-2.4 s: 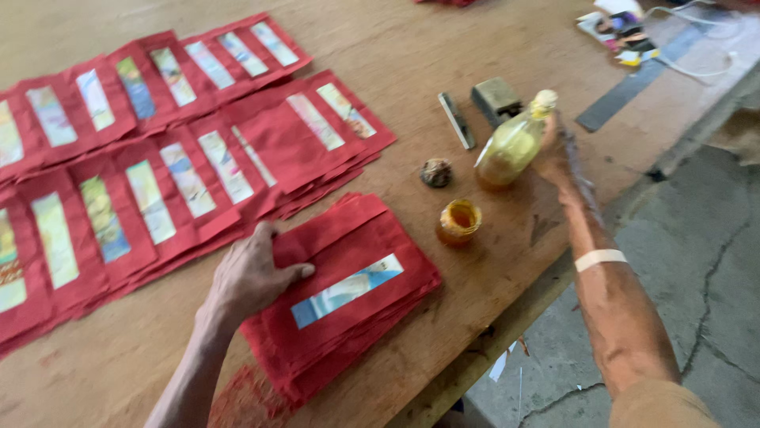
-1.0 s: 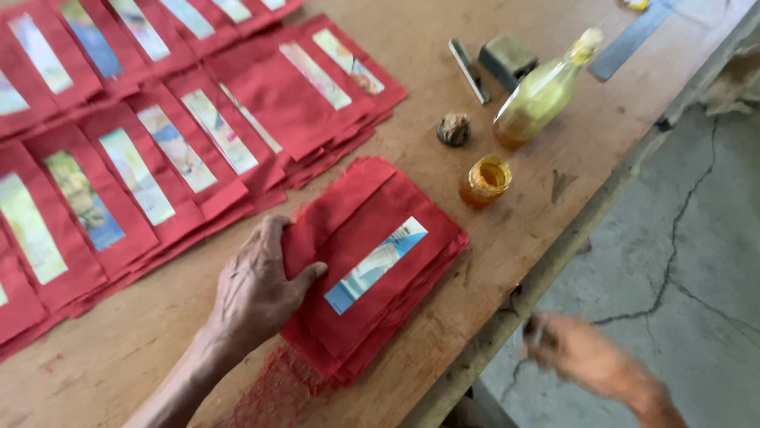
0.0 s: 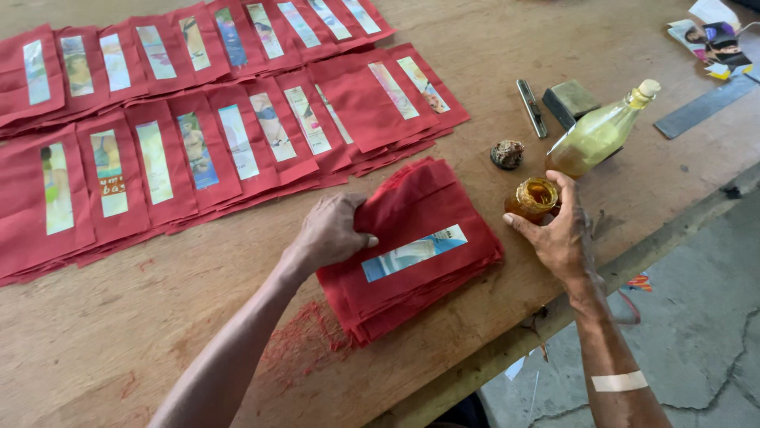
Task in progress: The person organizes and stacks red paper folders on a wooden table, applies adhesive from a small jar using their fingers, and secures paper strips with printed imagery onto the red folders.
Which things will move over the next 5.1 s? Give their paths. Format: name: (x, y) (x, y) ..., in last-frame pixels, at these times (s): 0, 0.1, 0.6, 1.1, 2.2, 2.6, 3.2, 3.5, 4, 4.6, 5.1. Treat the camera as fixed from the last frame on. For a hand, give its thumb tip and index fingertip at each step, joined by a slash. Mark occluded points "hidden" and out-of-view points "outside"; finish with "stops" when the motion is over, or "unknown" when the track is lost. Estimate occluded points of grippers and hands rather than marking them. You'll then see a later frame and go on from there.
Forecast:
small amber glue jar: (532, 201) (531, 203) (535, 217) (541, 218) (549, 218) stops
red folder with pink strip: (370, 102) (370, 102) (370, 102) (370, 102) (370, 102) (370, 102) (378, 108) (378, 103) (391, 92) (286, 179) (280, 268)
red folder with orange picture strip: (422, 86) (422, 86) (422, 86) (422, 86) (422, 86) (422, 86) (419, 79) (418, 65) (435, 52) (324, 64) (278, 188)
left hand: (378, 241)/(373, 204) (380, 236)/(371, 209) (366, 228)/(360, 177) (378, 221)/(373, 200) (391, 218)/(370, 186) (373, 189)/(361, 162) (388, 228)/(361, 195) (391, 237)/(367, 201) (382, 238)/(359, 210) (198, 128)/(281, 131) (235, 240)/(236, 209)
right hand: (506, 217)/(549, 173) (510, 222)/(553, 175) (515, 238)/(558, 189) (520, 236)/(564, 191) (525, 219)/(565, 175) (427, 123)/(448, 98) (424, 110)/(447, 81) (424, 99)/(436, 89) (431, 88)/(441, 60) (349, 132)/(331, 67) (322, 211)/(321, 170)

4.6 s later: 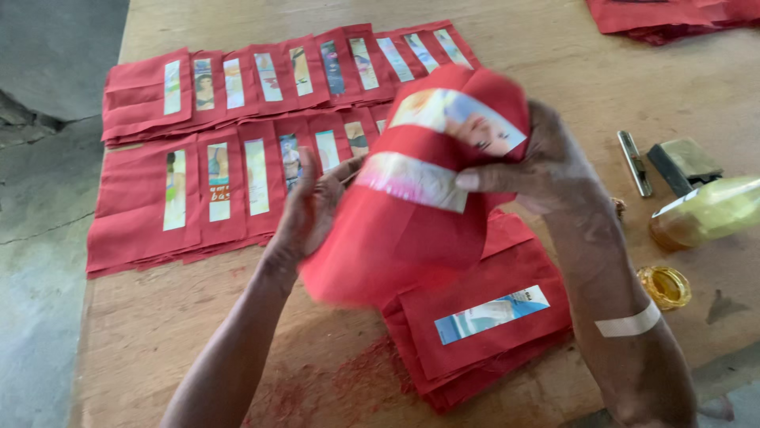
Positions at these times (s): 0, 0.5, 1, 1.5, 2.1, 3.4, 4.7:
red folder with pink strip: (392, 226) (342, 301) (324, 311) (329, 282) (347, 248) (433, 139) (377, 83)
red folder with orange picture strip: (458, 121) (360, 221) (355, 231) (381, 215) (407, 207) (494, 108) (493, 120)
left hand: (300, 155)/(372, 161) (314, 263)/(317, 231) (313, 263)/(321, 234) (319, 223)/(318, 198) (347, 184)/(342, 176) (421, 193)/(415, 171) (346, 71)/(358, 45)
right hand: (462, 185)/(450, 115) (402, 247)/(401, 201) (375, 243)/(370, 211) (369, 237)/(369, 202) (394, 227)/(402, 189) (483, 86)/(487, 71) (486, 93)/(490, 86)

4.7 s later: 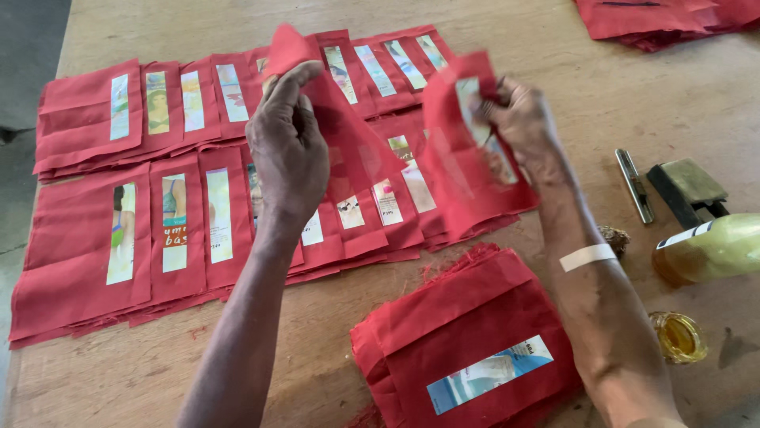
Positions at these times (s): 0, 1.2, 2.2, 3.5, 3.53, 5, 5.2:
red folder with pink strip: (336, 125) (364, 123) (420, 158) (396, 188) stops
red folder with orange picture strip: (481, 137) (468, 160) (466, 171) stops
red folder bundle with green swimsuit strips: (147, 229) (147, 229) (147, 229) (147, 229) (147, 229) (122, 240) (29, 258)
left hand: (302, 94)/(314, 61) (355, 143)/(354, 80) (393, 174)/(376, 125) (197, 239)/(182, 220) (191, 247)/(179, 227) (14, 283)/(29, 250) outside
right hand: (471, 104)/(474, 95) (458, 129)/(468, 112) (444, 135)/(466, 96) (236, 253)/(226, 217) (226, 268)/(212, 232) (289, 224)/(259, 204) (285, 226)/(259, 206)

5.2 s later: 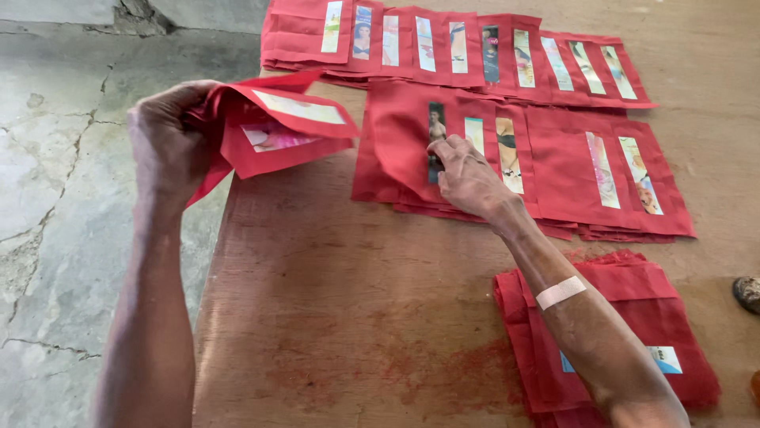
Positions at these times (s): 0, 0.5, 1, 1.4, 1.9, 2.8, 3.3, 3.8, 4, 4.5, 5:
red folder bundle with green swimsuit strips: (273, 122) (299, 123) (325, 279) (327, 320) (329, 331) outside stops
red folder bundle with blue portrait strip: (451, 143) (451, 143) (451, 143) (451, 143) (451, 143) (454, 138) (414, 139) (383, 162) (366, 161) (335, 324) (340, 334)
red folder with black and pink picture strip: (540, 174) (540, 174) (540, 174) (540, 174) (540, 174) (540, 174) (540, 174) (514, 160) (428, 192) stops
left hand: (210, 116)/(231, 85) (264, 96)/(272, 82) (313, 345)/(341, 308) (326, 404)/(349, 362) outside/(358, 358) (451, 183)/(482, 152) (396, 164)/(431, 150) (375, 191)/(383, 140) (320, 155)/(354, 127) (324, 402)/(361, 346) (299, 291)/(282, 241)
right hand: (449, 172)/(432, 148) (365, 251)/(327, 236) (410, 260)/(402, 233) (413, 308)/(421, 261) (442, 296)/(453, 265) (530, 164)/(522, 157) (572, 181)/(572, 166) (485, 118)/(420, 146) (430, 102)/(390, 115) (417, 277)/(415, 224) (422, 284)/(420, 236)

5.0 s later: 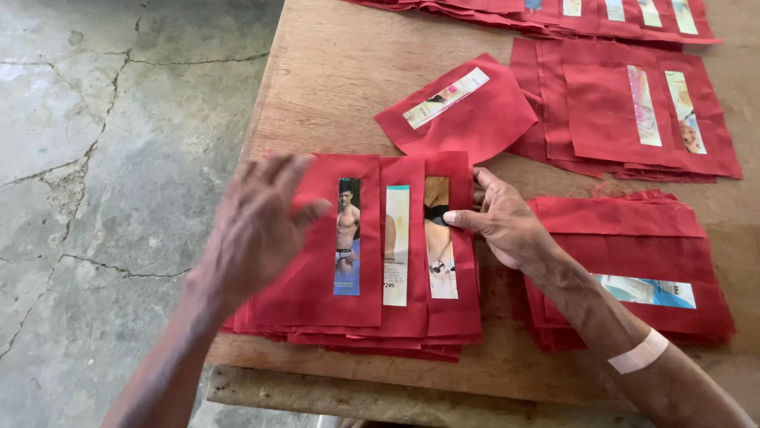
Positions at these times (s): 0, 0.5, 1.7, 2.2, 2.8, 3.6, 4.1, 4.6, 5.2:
red folder with orange picture strip: (685, 112) (685, 112) (685, 112) (685, 112) (685, 112) (685, 112) (685, 112) (664, 120) (679, 99)
red folder with black and pink picture strip: (457, 113) (457, 113) hidden (482, 203) (335, 230) (271, 236) stops
red folder bundle with pale and green strips: (546, 107) (546, 107) (546, 107) (546, 107) (546, 107) (546, 107) (546, 107) (546, 107) (557, 80)
left hand: (326, 209)/(311, 161) (352, 197)/(339, 156) (484, 196)/(445, 71) (392, 195)/(403, 151) (301, 222)/(283, 179) (233, 226)/(214, 177) (245, 223)/(209, 183) (503, 119)/(473, 131) (547, 163)/(575, 118)
right hand: (445, 218)/(445, 173) (496, 168)/(497, 171) unknown

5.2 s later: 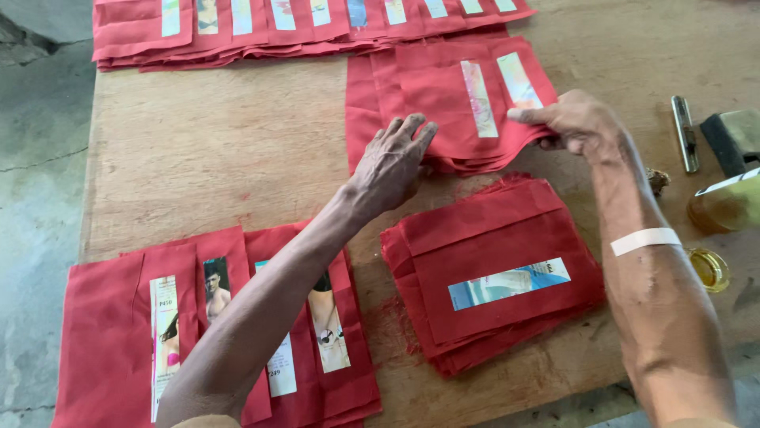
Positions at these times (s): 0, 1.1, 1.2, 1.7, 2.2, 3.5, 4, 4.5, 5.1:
red folder with pink strip: (451, 105) (242, 100) (203, 128) (203, 314) (220, 304) (230, 314) stops
red folder with orange picture strip: (519, 83) (376, 82) (332, 114) (328, 258) (332, 241) (336, 326) stops
red folder bundle with pale and green strips: (380, 107) (240, 148) (147, 151) (123, 344) (139, 339) (129, 323) stops
right hand: (518, 116)/(535, 130) (352, 62)/(342, 24) (281, 130)/(262, 90) (298, 374)/(306, 311) (307, 356)/(304, 316) (473, 97)/(483, 89) (509, 23)/(521, 28) outside (482, 24)/(498, 27)

